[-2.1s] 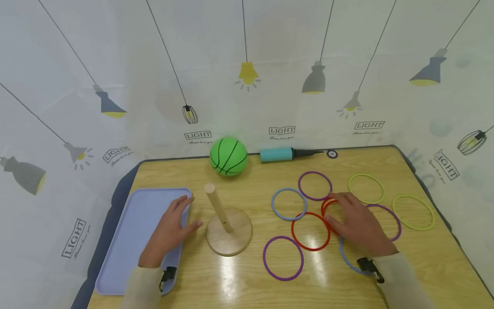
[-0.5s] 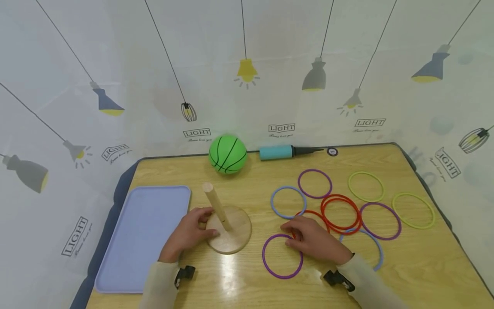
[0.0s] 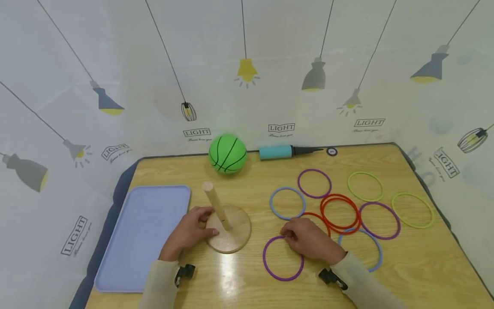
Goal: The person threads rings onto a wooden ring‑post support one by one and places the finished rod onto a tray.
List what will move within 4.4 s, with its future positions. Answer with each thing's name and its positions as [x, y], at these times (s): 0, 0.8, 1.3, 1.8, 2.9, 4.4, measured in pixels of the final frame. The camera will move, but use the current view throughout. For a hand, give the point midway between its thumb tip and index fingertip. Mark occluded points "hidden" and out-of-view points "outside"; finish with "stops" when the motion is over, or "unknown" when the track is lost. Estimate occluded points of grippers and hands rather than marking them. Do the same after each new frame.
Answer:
purple plastic ring: [283, 258] [275, 240] [265, 224] [254, 206] [226, 210] [240, 225]
right hand: [282, 232] [282, 221] [278, 208] [274, 192] [244, 197] [255, 216]

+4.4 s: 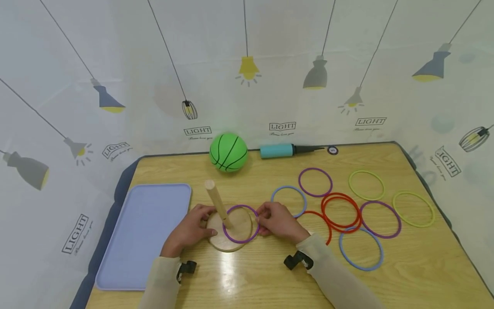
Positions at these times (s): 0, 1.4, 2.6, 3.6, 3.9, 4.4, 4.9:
light blue plastic ring: [289, 202] [289, 202] [289, 206] [275, 188] [262, 183] [222, 185] [221, 200]
right hand: [256, 215] [291, 189] [300, 195] [292, 180] [282, 178] [248, 179] [242, 192]

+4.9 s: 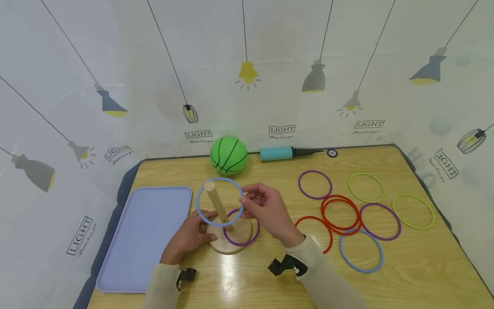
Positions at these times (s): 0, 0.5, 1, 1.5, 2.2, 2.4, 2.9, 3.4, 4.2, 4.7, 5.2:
light blue plastic ring: [221, 202] [230, 217] [241, 225] stops
red plastic ring: [313, 236] [313, 236] [313, 236] [313, 236] [313, 236] [313, 236] [313, 236] [311, 236] [288, 221] [275, 213] [263, 202]
right hand: [242, 194] [248, 205] [254, 212] [256, 215] [275, 214] [286, 214] [308, 210] [306, 212] [298, 207] [290, 200] [282, 191]

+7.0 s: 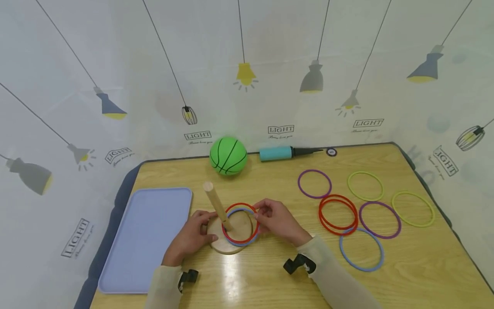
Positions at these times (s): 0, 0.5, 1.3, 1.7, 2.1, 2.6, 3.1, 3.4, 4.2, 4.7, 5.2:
red plastic ring: [338, 212] [338, 212] [338, 212] [338, 212] [338, 212] [338, 212] [338, 212] [337, 214] [329, 206] [319, 195] [304, 184]
right hand: [254, 210] [255, 214] [264, 212] [283, 211] [310, 205] [336, 199] [342, 203] [345, 204] [340, 196] [332, 186] [321, 179]

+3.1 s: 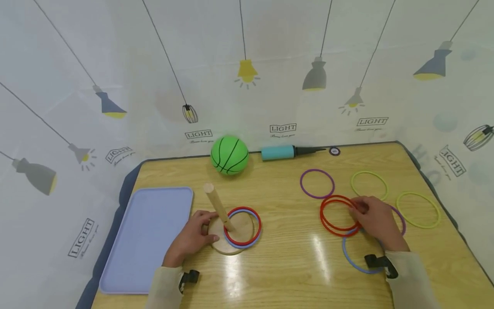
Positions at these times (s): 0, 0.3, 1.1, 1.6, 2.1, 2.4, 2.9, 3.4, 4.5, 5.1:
red plastic ring: [340, 213] [340, 214] [332, 207] [322, 195] [307, 185] [288, 182] [246, 179] [226, 200] [242, 224] [243, 225]
right hand: [345, 203] [348, 205] [343, 196] [335, 187] [324, 179] [306, 176] [269, 173] [245, 189] [255, 212] [264, 211]

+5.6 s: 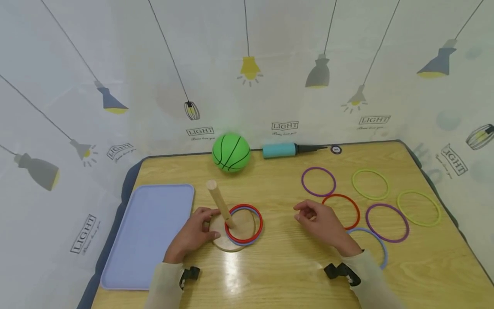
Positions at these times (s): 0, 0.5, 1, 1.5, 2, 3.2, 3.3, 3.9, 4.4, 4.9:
light blue plastic ring: [365, 250] [365, 250] [365, 250] [356, 249] [344, 236] [298, 192] [292, 190] [230, 188] [224, 202] [236, 213]
right hand: [293, 210] [336, 207] [351, 217] [348, 223] [346, 215] [317, 181] [311, 178] [254, 174] [245, 186] [252, 198]

